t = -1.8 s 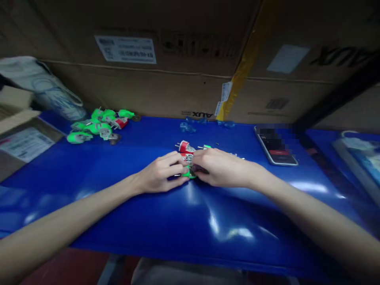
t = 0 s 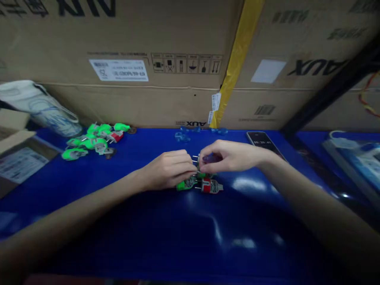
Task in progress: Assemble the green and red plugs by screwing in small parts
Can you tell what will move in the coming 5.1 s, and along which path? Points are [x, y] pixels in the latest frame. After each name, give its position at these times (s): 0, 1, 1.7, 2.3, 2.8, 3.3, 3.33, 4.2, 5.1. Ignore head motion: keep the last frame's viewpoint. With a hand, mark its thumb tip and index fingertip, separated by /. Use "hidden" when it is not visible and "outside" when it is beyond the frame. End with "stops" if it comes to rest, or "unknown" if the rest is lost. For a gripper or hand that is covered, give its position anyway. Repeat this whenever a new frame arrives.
small precision screwdriver: [209, 158] [208, 160] [210, 159] [209, 158] [231, 164] hidden hidden hidden hidden
left hand: [195, 174]/[197, 173] [194, 172]/[194, 172] [195, 174]/[198, 175] [195, 173]/[198, 174] [194, 171]/[198, 172] [201, 173]/[202, 172] [202, 173]/[204, 172] [181, 167]/[187, 162] [160, 155]/[164, 153]
right hand: [202, 173]/[204, 175] [200, 171]/[203, 173] [206, 171]/[204, 173] [201, 172]/[205, 173] [222, 166]/[224, 168] [224, 155]/[224, 160] [224, 157]/[223, 162] [240, 161]/[238, 162] [239, 165]/[239, 168]

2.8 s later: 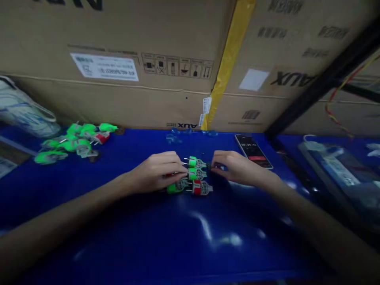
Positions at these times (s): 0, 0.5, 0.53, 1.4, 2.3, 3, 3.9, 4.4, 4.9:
left hand: [185, 175]/[189, 175] [191, 176]/[193, 175] [193, 176]/[194, 175] [172, 171]/[178, 166] [150, 158]/[154, 156] [156, 165]/[161, 161] [194, 162]/[196, 160] stops
right hand: [212, 168]/[214, 170] [214, 159]/[213, 163] [214, 160]/[213, 164] [229, 163]/[227, 164] [228, 167]/[228, 170] [235, 158]/[232, 159] [221, 166]/[217, 161] [214, 165]/[212, 163] [215, 164]/[213, 164]

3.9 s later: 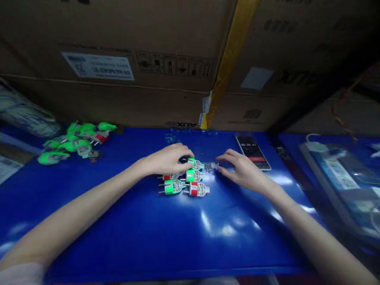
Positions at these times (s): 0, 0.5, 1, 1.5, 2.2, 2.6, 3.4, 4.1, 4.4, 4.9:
small precision screwdriver: hidden [221, 163] [221, 162] [221, 160] [213, 156] [211, 157] [210, 159] [209, 162] [209, 161] [215, 150]
right hand: [219, 168]/[215, 162] [213, 166]/[210, 163] [214, 165]/[212, 165] [214, 167]/[213, 166] [202, 163]/[202, 164] [199, 164]/[200, 166] [199, 163]/[200, 165] [199, 170]/[200, 166] [199, 170]/[200, 166] [207, 155]/[205, 156]

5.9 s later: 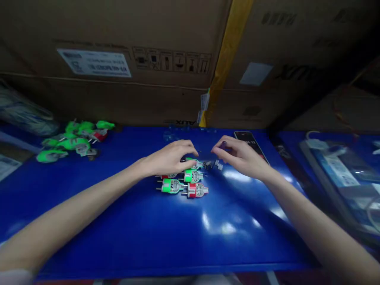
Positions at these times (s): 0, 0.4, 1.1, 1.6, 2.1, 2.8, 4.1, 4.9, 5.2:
small precision screwdriver: [220, 147] [224, 143] [222, 144] [219, 142] [210, 143] [207, 146] [205, 146] stops
left hand: [196, 162]/[198, 159] [199, 165]/[202, 161] [206, 164]/[206, 165] [197, 164]/[198, 161] [193, 167]/[198, 168] stops
right hand: [213, 150]/[215, 156] [217, 147]/[218, 153] [216, 141]/[215, 143] [215, 137]/[215, 140] [204, 138]/[206, 141] [201, 142]/[203, 144] [204, 145]/[200, 148] stops

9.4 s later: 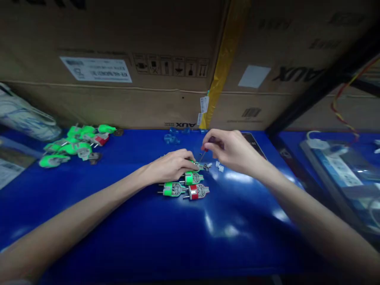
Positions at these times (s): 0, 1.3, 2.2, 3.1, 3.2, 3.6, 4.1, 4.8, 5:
small precision screwdriver: [205, 150] [204, 150] [206, 149] [217, 155] [218, 153] [218, 150] [214, 148] [208, 152] [208, 150]
left hand: [190, 168]/[199, 171] [191, 168]/[199, 171] [192, 169]/[199, 172] [197, 168]/[202, 166] [200, 169]/[204, 165] [207, 169]/[206, 166] [201, 168]/[202, 166] [194, 168]/[198, 169] [194, 168]/[199, 171]
right hand: [207, 145]/[203, 149] [206, 145]/[201, 146] [209, 147]/[204, 148] [217, 152]/[215, 155] [219, 150]/[217, 153] [220, 144]/[217, 147] [216, 145]/[213, 148] [209, 148]/[207, 151] [209, 150]/[206, 151]

